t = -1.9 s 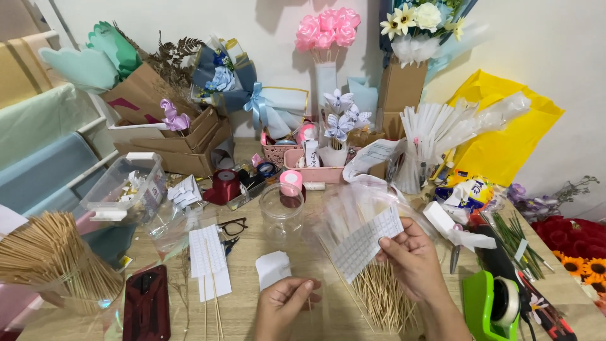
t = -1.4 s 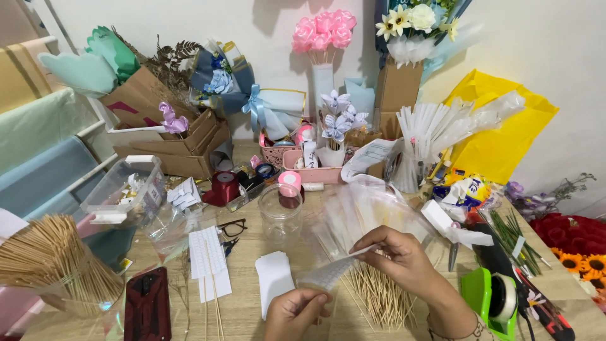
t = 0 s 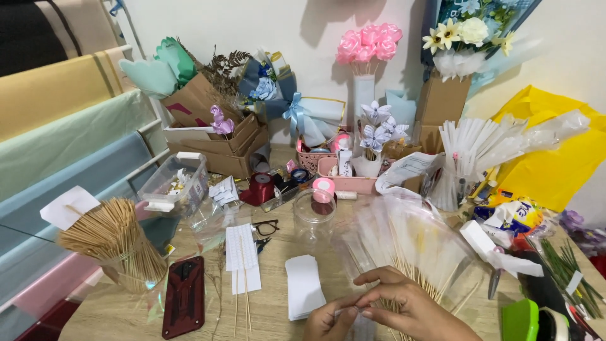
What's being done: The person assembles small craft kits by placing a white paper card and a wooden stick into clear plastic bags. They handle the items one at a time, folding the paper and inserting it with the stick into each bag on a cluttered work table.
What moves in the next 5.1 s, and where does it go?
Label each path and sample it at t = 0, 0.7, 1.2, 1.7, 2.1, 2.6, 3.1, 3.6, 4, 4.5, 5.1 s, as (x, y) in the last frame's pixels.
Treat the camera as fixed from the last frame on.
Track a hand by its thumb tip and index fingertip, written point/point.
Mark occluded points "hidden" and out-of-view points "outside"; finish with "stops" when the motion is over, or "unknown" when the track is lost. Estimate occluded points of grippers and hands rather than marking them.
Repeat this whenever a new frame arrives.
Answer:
white printed paper card: (361, 327) (357, 317) (256, 250) (236, 239) stops
clear plastic bag with wooden stick: (361, 331) (356, 322) (256, 258) (237, 246) stops
white paper card: (304, 285) (304, 285) (304, 285) (304, 285) (304, 285) (304, 285) (304, 285) (304, 281) (320, 271) (366, 268) (367, 270)
clear plastic bag with wooden stick: hidden hidden hidden hidden hidden (396, 282) (282, 273) (281, 291) (284, 295) (309, 294) (334, 299)
left hand: (354, 308)/(363, 301) (322, 328)/(328, 308) (267, 275)/(260, 263) (248, 258)/(231, 233) (276, 282)/(268, 261) (368, 300)/(363, 276) (281, 291)/(291, 283) (290, 307)/(299, 301) (291, 307)/(300, 301) (314, 308)/(323, 303) (340, 317)/(349, 315)
right hand: (364, 312)/(355, 306) (376, 311)/(379, 314) (410, 292)/(399, 279) (395, 291)/(401, 275) (409, 283)/(409, 269) (415, 297)/(415, 278) (351, 304)/(346, 293) (318, 293)/(322, 268) (331, 276)/(337, 282) (372, 276)/(365, 273) (356, 288)/(361, 249)

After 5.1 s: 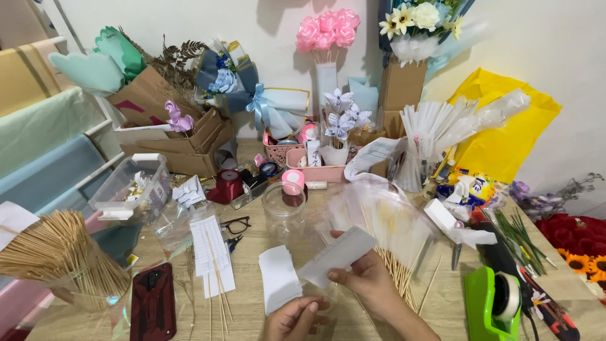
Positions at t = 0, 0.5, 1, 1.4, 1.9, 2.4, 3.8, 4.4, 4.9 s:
white paper card: (337, 256) (330, 275) (336, 294) (333, 317) (338, 329) (302, 300) (210, 241) stops
clear plastic bag with wooden stick: (310, 288) (319, 303) (334, 303) (332, 322) (337, 332) (302, 306) (214, 248) stops
white paper card: (278, 277) (278, 277) (278, 277) (278, 277) (278, 277) (278, 277) (272, 274) (279, 269) (310, 279)
clear plastic bag with wooden stick: hidden hidden hidden hidden hidden hidden hidden (352, 247) (290, 260)
left hand: (316, 304)/(326, 301) (320, 310)/(329, 305) (326, 311)/(333, 318) (328, 310)/(337, 310) (330, 313)/(335, 305) (301, 327)/(294, 308) (264, 273)/(251, 263) (272, 274)/(275, 261) (302, 270)/(305, 270)
right hand: (329, 274)/(332, 236) (328, 291)/(324, 263) (339, 277)/(334, 262) (338, 300)/(334, 294) (333, 319)/(337, 316) (346, 276)/(346, 267) (394, 262)/(394, 250) (364, 288)/(370, 246) unknown

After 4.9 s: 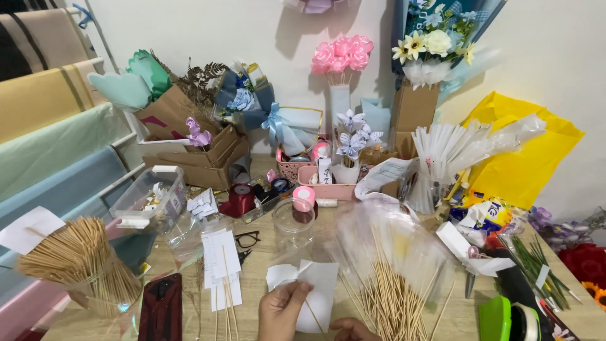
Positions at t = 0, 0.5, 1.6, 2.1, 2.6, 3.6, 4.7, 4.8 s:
white paper card: (317, 296) (312, 286) (369, 294) (354, 274) (323, 294) (328, 291) (329, 293) (333, 287)
clear plastic bag with wooden stick: (298, 276) (285, 274) (309, 300) (322, 298) (323, 311) (328, 316) stops
left hand: (309, 286)/(313, 286) (296, 286)/(304, 279) (320, 311)/(329, 309) (333, 319)/(331, 298) (339, 324)/(343, 311) (340, 323)/(341, 308) (337, 319)/(338, 307) (336, 320)/(336, 305)

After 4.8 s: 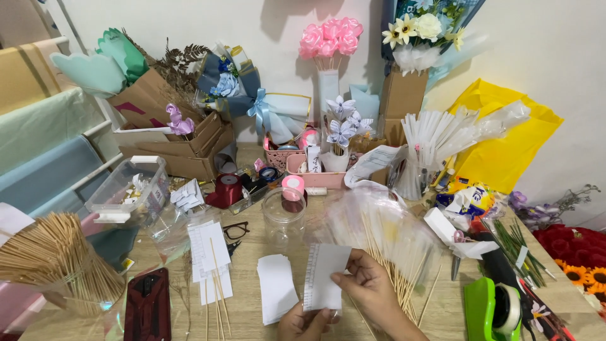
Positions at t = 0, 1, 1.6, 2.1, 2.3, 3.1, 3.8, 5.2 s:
white paper card: (326, 277) (342, 277) (344, 286) (343, 290) (340, 290) (351, 281) (353, 293) (338, 304)
clear plastic bag with wooden stick: (323, 304) (323, 302) (327, 300) (329, 298) (329, 297) (332, 297) (335, 305) (337, 311)
left hand: (328, 309)/(327, 294) (337, 316)/(339, 308) (339, 319)/(336, 307) (339, 317)/(337, 307) (338, 316)/(335, 307) (334, 314)/(335, 309) (334, 317)/(332, 300) (342, 316)/(343, 298)
right hand: (333, 278)/(336, 256) (350, 277)/(356, 261) (360, 284)/(374, 277) (359, 290)/(375, 281) (356, 290)/(371, 281) (347, 297)/(353, 272) (344, 303)/(347, 268) (350, 289)/(341, 272)

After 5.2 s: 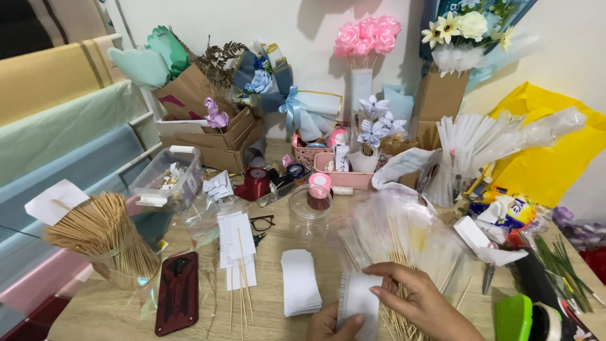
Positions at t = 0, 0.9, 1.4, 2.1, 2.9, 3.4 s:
white paper card: (359, 305) (330, 296) (317, 292) (236, 237) stops
clear plastic bag with wooden stick: (358, 312) (329, 302) (316, 298) (235, 242) stops
left hand: (363, 317)/(365, 300) (354, 309)/(364, 299) (316, 309)/(310, 296) (238, 247)/(214, 233) unknown
right hand: (373, 291)/(365, 273) (363, 331)/(356, 323) (395, 280)/(385, 269) (396, 286)/(396, 266) (404, 269)/(407, 258) (426, 254)/(424, 248)

